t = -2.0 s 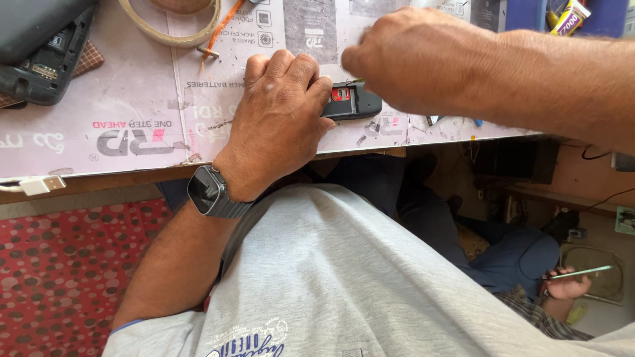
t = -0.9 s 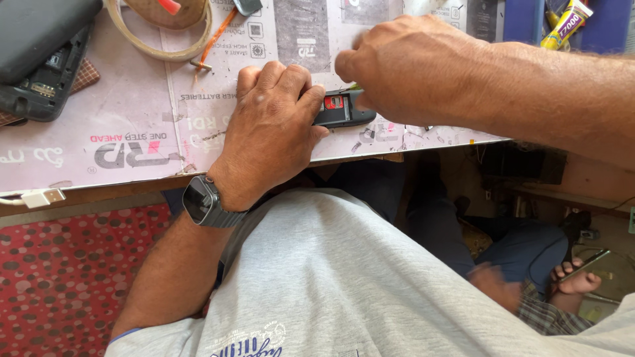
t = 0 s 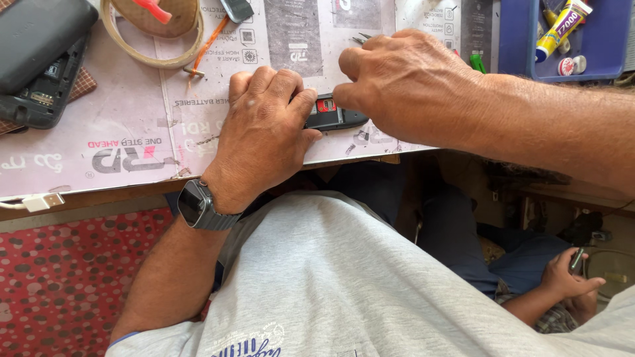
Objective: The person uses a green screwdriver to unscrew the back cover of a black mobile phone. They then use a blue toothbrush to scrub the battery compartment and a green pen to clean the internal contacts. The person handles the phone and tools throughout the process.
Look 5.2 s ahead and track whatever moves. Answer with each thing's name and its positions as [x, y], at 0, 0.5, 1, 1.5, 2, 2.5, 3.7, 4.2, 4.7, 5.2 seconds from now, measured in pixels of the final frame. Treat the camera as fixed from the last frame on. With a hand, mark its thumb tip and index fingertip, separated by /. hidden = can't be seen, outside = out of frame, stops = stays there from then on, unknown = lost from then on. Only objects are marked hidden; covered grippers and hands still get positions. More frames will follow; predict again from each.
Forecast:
black mobile phone: [323, 113] [321, 112] [324, 86] [330, 68] [290, 83] [300, 111] [288, 123] [287, 122] [289, 128] [292, 124]
lime green screwdriver-like tool: [381, 98] [404, 102] [450, 151] [487, 161] [446, 100] [398, 29] [359, 47] [350, 94] [362, 42] [442, 73]
left hand: [319, 137]/[315, 97] [318, 137]/[314, 95] [319, 80]/[299, 82] [334, 94]/[332, 49] [303, 115]/[288, 75] [289, 124]/[297, 114] [292, 137]/[288, 110] [292, 139]/[287, 109] [305, 158]/[295, 98] [307, 138]/[284, 127]
right hand: [359, 94]/[343, 93] [391, 111]/[395, 102] [413, 147]/[420, 138] [429, 144]/[436, 129] [407, 102]/[412, 86] [374, 46]/[381, 36] [328, 70]/[333, 62] [330, 103]/[336, 95] [341, 55]/[343, 50] [415, 100]/[424, 87]

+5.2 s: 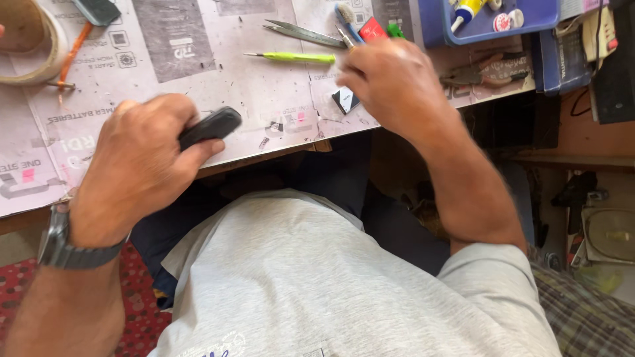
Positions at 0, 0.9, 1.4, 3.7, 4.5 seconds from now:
black mobile phone: [198, 132] [257, 99] [256, 95] [166, 104] [167, 104]
black and white phone battery: [345, 99] [329, 129] [274, 119] [355, 99] [355, 99]
clear spray bottle: hidden hidden hidden outside [322, 188]
left hand: [220, 144]/[189, 136] [224, 74]/[271, 89] [220, 70]/[273, 87] [119, 90]/[189, 68] [99, 80]/[194, 65]
right hand: [339, 84]/[348, 68] [329, 133]/[343, 104] [286, 118]/[297, 99] outside [347, 221]/[302, 102]

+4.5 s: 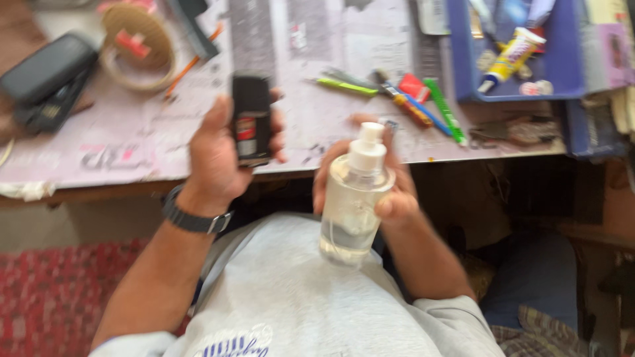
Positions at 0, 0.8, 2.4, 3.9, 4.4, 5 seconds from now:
black mobile phone: [252, 119] [280, 119] [247, 116] [240, 117] [261, 119] [273, 122]
clear spray bottle: [354, 201] [328, 194] [380, 50] stops
blue toothbrush: [415, 104] [415, 104] [415, 104] [324, 151] [327, 165] [344, 150]
left hand: [217, 96]/[275, 95] [256, 110]/[303, 101] [222, 106]/[266, 98] [206, 118]/[262, 98] [234, 117]/[285, 101] [243, 112]/[298, 109]
right hand: [377, 213]/[353, 123] [303, 201]/[313, 145] unknown

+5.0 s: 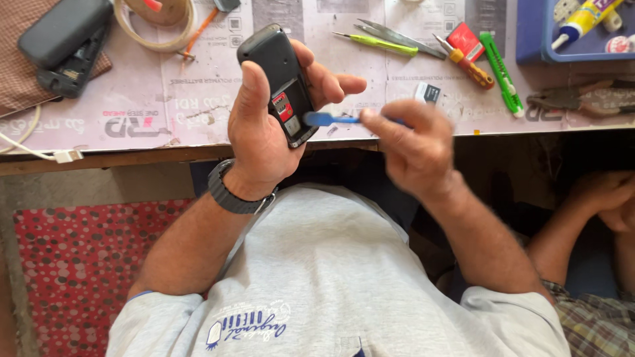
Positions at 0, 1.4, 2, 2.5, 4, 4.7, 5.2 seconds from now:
black mobile phone: [279, 86] [286, 90] [291, 93] [286, 89] [288, 92] [286, 83] [279, 86]
blue toothbrush: [365, 120] [362, 142] [362, 137] [358, 146] [353, 151] [360, 130] [357, 143]
left hand: [241, 74]/[310, 71] [248, 59]/[289, 25] [256, 65]/[300, 33] [254, 59]/[298, 31] [251, 70]/[292, 35] [242, 66]/[279, 33] [239, 64]/[282, 26]
right hand: [369, 131]/[359, 120] [365, 149]/[357, 131] [369, 149]/[356, 132] [370, 146]/[357, 132] [371, 149]/[356, 134] [365, 143]/[358, 126] [363, 148]/[356, 132]

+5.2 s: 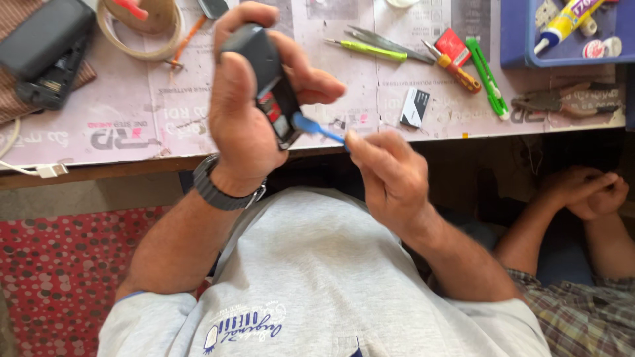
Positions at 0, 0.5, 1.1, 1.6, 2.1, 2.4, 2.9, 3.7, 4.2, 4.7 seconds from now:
black mobile phone: [268, 86] [260, 84] [281, 84] [270, 85] [270, 85] [267, 87] [265, 87] [267, 83] [257, 74] [255, 73]
blue toothbrush: [349, 142] [352, 144] [351, 131] [356, 133] [355, 129] [346, 139] [341, 147] [356, 144] [355, 140] [356, 139]

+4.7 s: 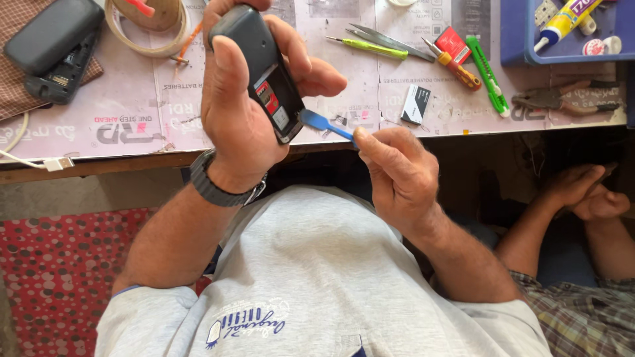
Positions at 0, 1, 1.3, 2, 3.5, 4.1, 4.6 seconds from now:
black mobile phone: [261, 74] [280, 82] [273, 78] [279, 86] [298, 83] [282, 80] [287, 86]
blue toothbrush: [357, 140] [348, 130] [350, 133] [356, 129] [356, 126] [360, 130] [356, 136]
left hand: [226, 60]/[270, 18] [215, 49]/[272, 12] [206, 40]/outside [217, 51]/[269, 1] [252, 53]/[301, 9] [238, 59]/[287, 14] [242, 65]/[286, 19]

